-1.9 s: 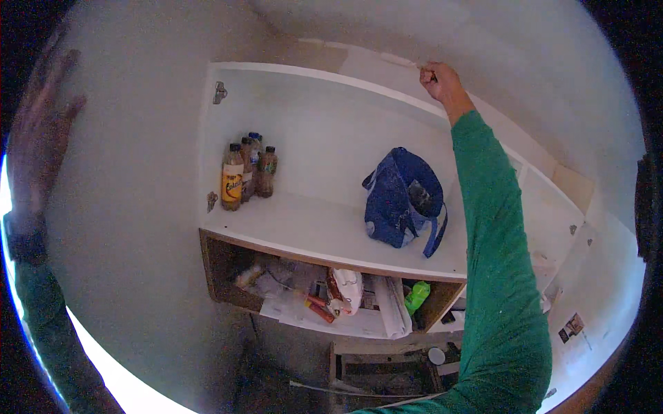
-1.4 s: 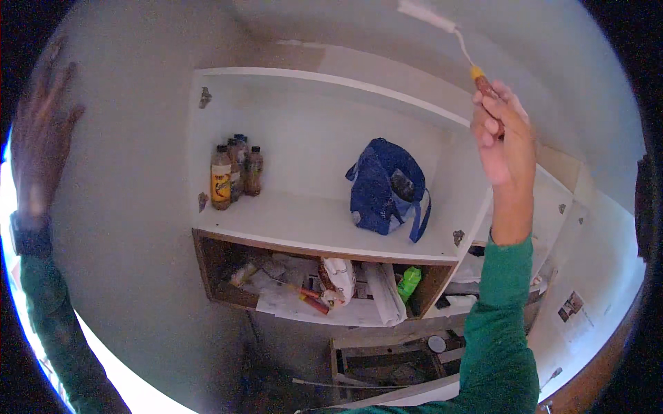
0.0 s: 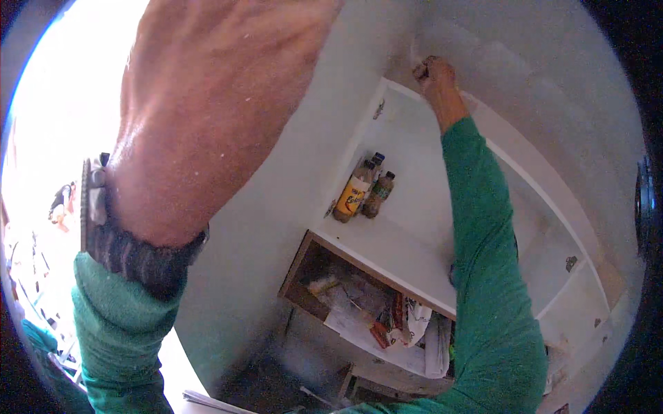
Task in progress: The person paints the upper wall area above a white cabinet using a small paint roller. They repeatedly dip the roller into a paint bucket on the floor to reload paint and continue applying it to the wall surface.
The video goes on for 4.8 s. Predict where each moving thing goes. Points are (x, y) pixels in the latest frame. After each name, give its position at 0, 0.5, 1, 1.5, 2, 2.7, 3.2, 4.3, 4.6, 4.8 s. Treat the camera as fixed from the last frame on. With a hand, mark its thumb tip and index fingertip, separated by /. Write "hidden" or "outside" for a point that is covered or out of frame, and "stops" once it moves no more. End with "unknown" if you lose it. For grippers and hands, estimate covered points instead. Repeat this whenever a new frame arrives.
small paint roller with red and yellow handle: (417, 60) (420, 23) (385, 53) (451, 39) (432, 52) (472, 65) (484, 74) (563, 118) (484, 93) (470, 95)
left hand: (263, 50)/(264, 9) (219, 38)/outside (223, 37)/outside (227, 37)/outside (219, 36)/outside (224, 35)/outside (218, 34)/outside (216, 35)/outside (223, 37)/outside (222, 31)/outside
right hand: (427, 63)/(425, 64) (371, 36)/(378, 27) (394, 40)/(391, 41) (421, 42)/(425, 37) (411, 52)/(411, 49) (457, 69)/(459, 65) (469, 80)/(472, 78) (560, 151)/(562, 147) (486, 92)/(489, 96) (483, 89)/(487, 94)

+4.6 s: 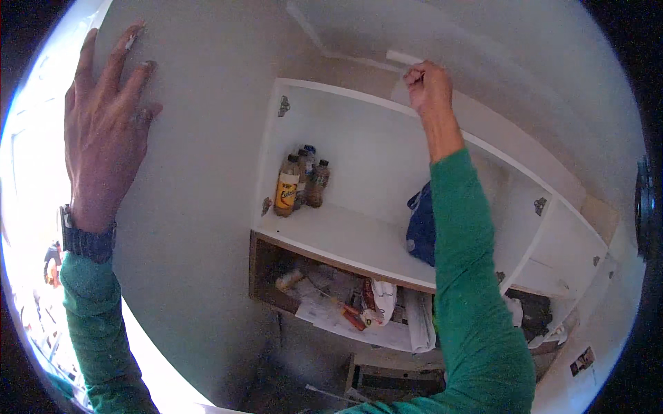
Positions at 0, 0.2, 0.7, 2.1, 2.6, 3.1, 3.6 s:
small paint roller with red and yellow handle: (416, 64) (415, 72) (468, 70) (532, 103) (500, 102) (502, 113) (552, 151)
left hand: (138, 106)/(142, 65) (136, 103)/(141, 65) (125, 107)/(131, 65) (119, 104)/(132, 62) (113, 100)/(128, 62) stops
right hand: (419, 63)/(422, 66) (427, 62)/(432, 65) (475, 103)/(483, 103) (550, 155)/(553, 152) (506, 109)/(509, 104) (514, 117)/(514, 117) (560, 209)/(559, 193)

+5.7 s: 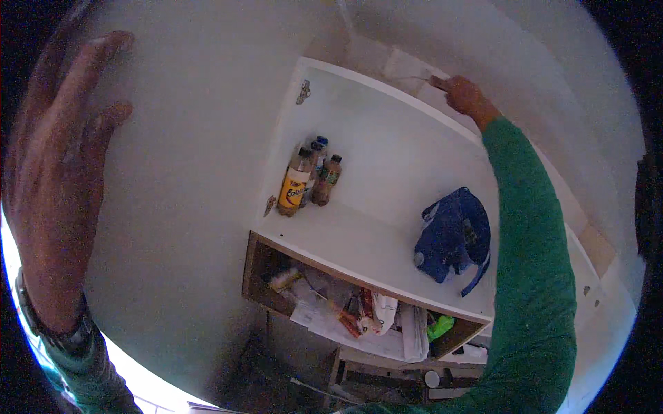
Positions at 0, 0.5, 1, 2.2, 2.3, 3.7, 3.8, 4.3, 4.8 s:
small paint roller with red and yellow handle: (417, 79) (396, 68) (396, 68) (390, 48) (383, 45) outside (370, 1) (356, 36) (363, 6)
right hand: (451, 93)/(434, 79) (429, 83)/(409, 72) (426, 83)/(408, 70) (399, 58)/(409, 70) (396, 58)/(408, 70) outside outside/(409, 4) (361, 45)/(367, 36) outside/(409, 6)

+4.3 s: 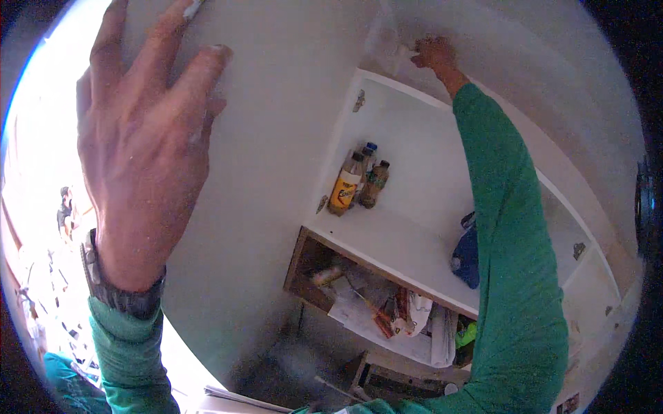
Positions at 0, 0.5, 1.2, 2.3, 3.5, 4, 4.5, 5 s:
small paint roller with red and yellow handle: (410, 49) (423, 28) (420, 44) (421, 55) (446, 39) (433, 33) (431, 36) (419, 50)
left hand: (180, 100)/(203, 54) (185, 94)/(206, 50) (182, 94)/(206, 52) (190, 101)/(210, 54) (192, 87)/(216, 51) (198, 88)/(215, 49) (190, 90)/(210, 49) (189, 91)/(214, 51)
right hand: (415, 57)/(420, 49) (470, 19)/(462, 29) (434, 50)/(437, 45) (423, 56)/(428, 53) (509, 23)/(497, 35) (478, 24)/(470, 33) (478, 29)/(470, 38) (436, 50)/(434, 46)

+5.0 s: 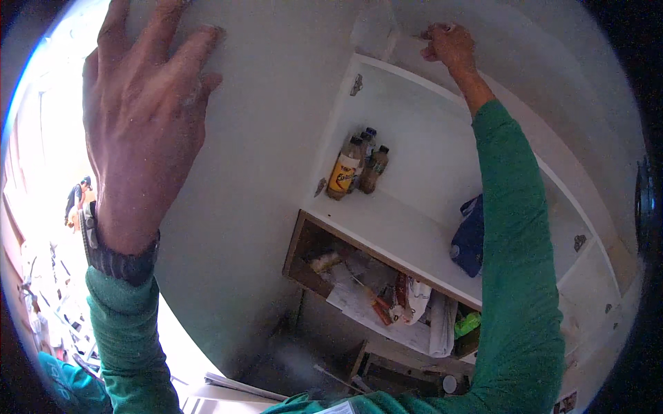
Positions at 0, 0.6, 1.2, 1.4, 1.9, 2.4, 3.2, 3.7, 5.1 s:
small paint roller with red and yellow handle: (413, 35) (406, 39) (414, 21) (423, 16) outside (413, 33) (451, 8) (456, 31) outside
left hand: (184, 72)/(206, 34) (180, 63)/(181, 41) (197, 70)/(215, 32) (194, 72)/(211, 33) (185, 72)/(206, 32) (183, 80)/(201, 40) (193, 72)/(208, 38) (191, 67)/(205, 34) (183, 73)/(182, 62)
right hand: (430, 36)/(428, 32) (423, 27)/(421, 32) (462, 11)/(454, 19) (473, 2)/(463, 13) outside (418, 35)/(423, 30) (513, 19)/(504, 21) (516, 57)/(501, 34) outside

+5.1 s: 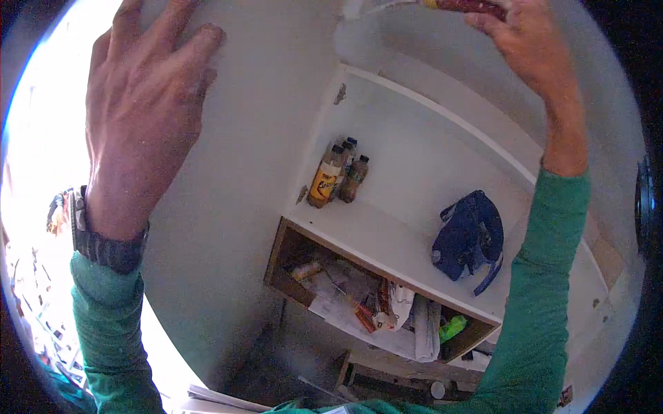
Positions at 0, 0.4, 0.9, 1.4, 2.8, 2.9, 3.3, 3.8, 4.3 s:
small paint roller with red and yellow handle: (404, 3) (404, 17) (400, 64) (406, 41) (416, 62) (416, 59) (414, 64) (439, 78) (481, 108)
left hand: (196, 64)/(197, 54) (208, 60)/(212, 48) (224, 55)/(226, 38) (209, 54)/(210, 45) (190, 67)/(207, 38) (189, 67)/(206, 39) (200, 63)/(209, 39) (193, 65)/(203, 42) (183, 63)/(199, 42)
right hand: (465, 15)/(455, 4) (461, 31)/(446, 12) (419, 68)/(414, 61) (444, 57)/(437, 42) (439, 68)/(438, 71) (436, 64)/(432, 66) (426, 70)/(426, 67) (463, 100)/(454, 83) (493, 117)/(496, 117)

